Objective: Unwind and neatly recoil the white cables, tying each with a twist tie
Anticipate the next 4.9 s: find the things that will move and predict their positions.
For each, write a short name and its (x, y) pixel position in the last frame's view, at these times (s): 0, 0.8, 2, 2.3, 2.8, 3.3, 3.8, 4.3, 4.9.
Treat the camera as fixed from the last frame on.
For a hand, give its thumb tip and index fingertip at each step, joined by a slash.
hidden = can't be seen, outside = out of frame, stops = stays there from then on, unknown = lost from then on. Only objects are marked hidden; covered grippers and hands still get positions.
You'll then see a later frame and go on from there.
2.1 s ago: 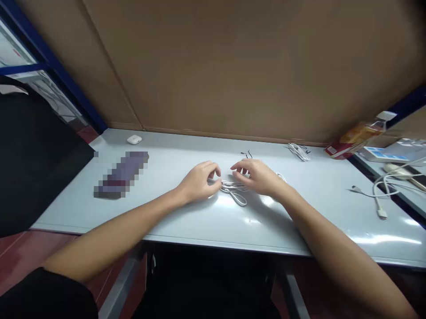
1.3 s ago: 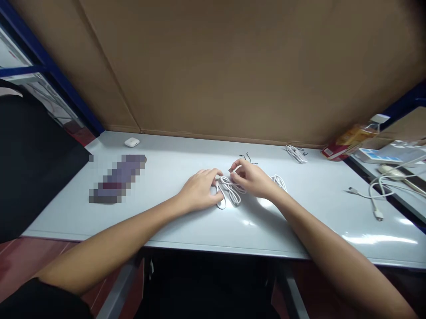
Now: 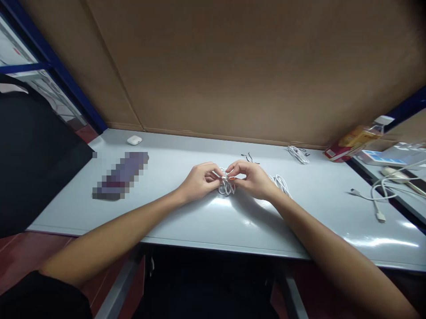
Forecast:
white USB cable: (226, 185) (220, 173) (221, 177) (219, 178) (226, 177) (231, 178) (222, 166) (221, 167) (221, 164)
black twist tie: (251, 164) (251, 164) (251, 164) (251, 164) (251, 164) (251, 164) (253, 164) (231, 154) (218, 164)
right hand: (228, 181)/(230, 181) (258, 162)/(256, 152) (226, 182)/(232, 178) (225, 182)/(226, 184) (227, 183)/(224, 178) (228, 176)/(231, 182) (261, 170)/(264, 171) (240, 159)/(242, 162) (227, 173)/(229, 178)

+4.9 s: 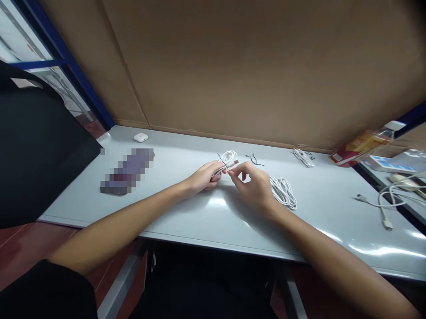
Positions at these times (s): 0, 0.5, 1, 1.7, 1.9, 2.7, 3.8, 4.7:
white USB cable: (226, 163) (232, 161) (232, 170) (238, 178) (234, 179) (234, 176) (231, 165) (236, 165)
black twist tie: (224, 163) (223, 163) (225, 168) hidden hidden hidden (230, 168) (234, 167)
left hand: (224, 161)/(224, 173) (228, 161)/(219, 175) (229, 170)/(219, 183) (232, 176)/(223, 185) (232, 176)/(226, 173) (230, 177)/(228, 186) (232, 175)/(229, 158) (231, 176)/(224, 188)
right hand: (232, 172)/(234, 177) (227, 176)/(240, 175) (229, 179)/(228, 158) (228, 184)/(227, 177) (230, 183)/(229, 182) (230, 174)/(230, 172) (231, 170)/(234, 176) (239, 170)/(235, 176)

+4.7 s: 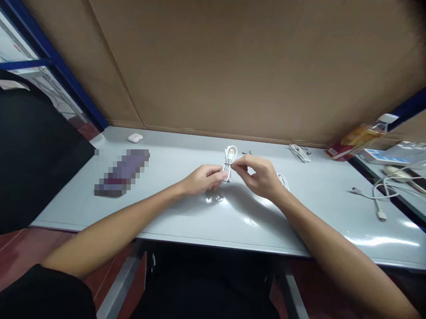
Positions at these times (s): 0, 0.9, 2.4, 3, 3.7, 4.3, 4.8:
white USB cable: (229, 162) (220, 178) (198, 158) stops
white USB cable: (273, 180) (273, 180) (240, 193) (234, 183) (226, 187) (226, 188) (226, 181)
black twist tie: (229, 165) (222, 179) (199, 157) stops
left hand: (226, 174)/(220, 186) (223, 190)/(218, 183) (227, 194)/(230, 193) (224, 173)/(224, 170) (230, 180)/(232, 178) (225, 180)/(231, 179) (206, 153)/(205, 145)
right hand: (234, 167)/(231, 173) (229, 181)/(228, 188) (237, 175)/(236, 180) (249, 179)/(243, 173) (228, 183)/(230, 180) (228, 186)/(233, 184) (249, 167)/(244, 160)

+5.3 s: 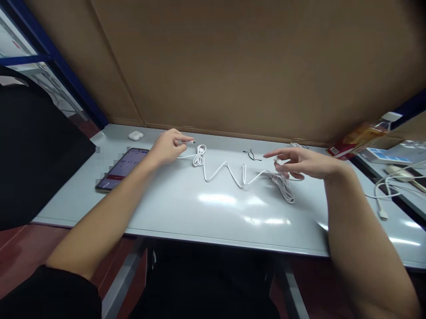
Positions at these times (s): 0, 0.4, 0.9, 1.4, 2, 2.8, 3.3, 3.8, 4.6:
white USB cable: (228, 173) (233, 171) (236, 177) (231, 174) (224, 174) (229, 181) (230, 185) (233, 176) (228, 166)
black twist tie: (250, 154) (250, 154) (250, 154) (250, 154) (250, 154) (250, 154) (250, 154) (251, 152) (244, 148)
left hand: (187, 146)/(194, 139) (191, 145)/(192, 141) (217, 173)/(228, 172) (224, 175)/(232, 171) (222, 175)/(228, 171) (225, 187)/(227, 181) (234, 192)/(224, 188) (229, 180)/(218, 186) (227, 171)/(216, 180)
right hand: (275, 171)/(263, 158) (286, 169)/(271, 154) (247, 175)/(246, 169) (232, 171)/(237, 163) (231, 181)/(229, 178) (231, 187)/(232, 189) (226, 168)/(237, 189) (250, 157)/(252, 159) (245, 152)/(246, 157)

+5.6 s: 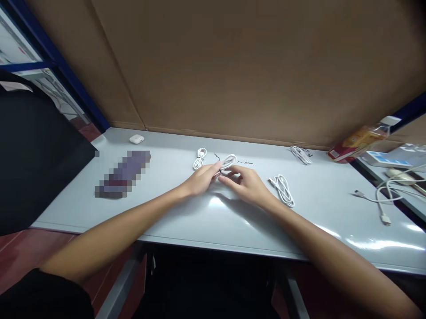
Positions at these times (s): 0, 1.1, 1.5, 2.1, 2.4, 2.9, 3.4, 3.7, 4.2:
white USB cable: (226, 165) (230, 164) (230, 170) (228, 163) (229, 165) (224, 171) (223, 177) (216, 166) (210, 157)
black twist tie: (219, 165) (227, 171) (228, 169) (229, 167) (227, 167) (224, 171) (224, 180) (218, 169) hidden
left hand: (223, 161)/(215, 178) (228, 166)/(223, 179) (229, 175)/(233, 163) (223, 171)/(225, 186) (227, 170)/(222, 187) (219, 174)/(213, 187) (222, 188)/(213, 188) (212, 175)/(206, 178) (217, 169)/(211, 170)
right hand: (221, 178)/(220, 176) (229, 171)/(231, 177) (231, 170)/(231, 177) (238, 168)/(231, 174) (236, 170)/(227, 175) (233, 175)/(226, 182) (232, 181)/(230, 189) (245, 164)/(244, 167) (265, 188)/(262, 176)

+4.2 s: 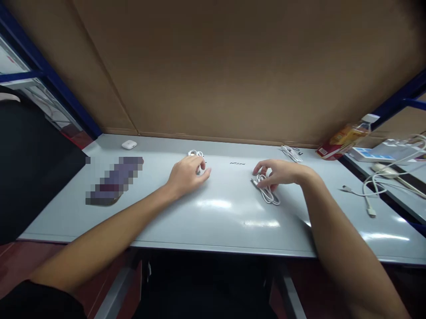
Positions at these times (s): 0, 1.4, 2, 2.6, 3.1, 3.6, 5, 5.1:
white USB cable: (267, 189) (227, 185) (222, 179) (223, 184) (217, 191) (219, 192) (231, 183) (230, 186)
left hand: (209, 171)/(203, 172) (218, 185)/(217, 187) (219, 180)/(219, 180) (218, 171)/(218, 175) (222, 183)/(221, 187) (217, 184)/(226, 182) (183, 155)/(185, 161) (187, 159)/(185, 166)
right hand: (256, 187)/(254, 176) (233, 182)/(222, 171) (233, 180)/(234, 179) (233, 175)/(229, 170) (217, 185)/(223, 183) (224, 186)/(226, 186) (276, 166)/(272, 162) (276, 169)/(274, 165)

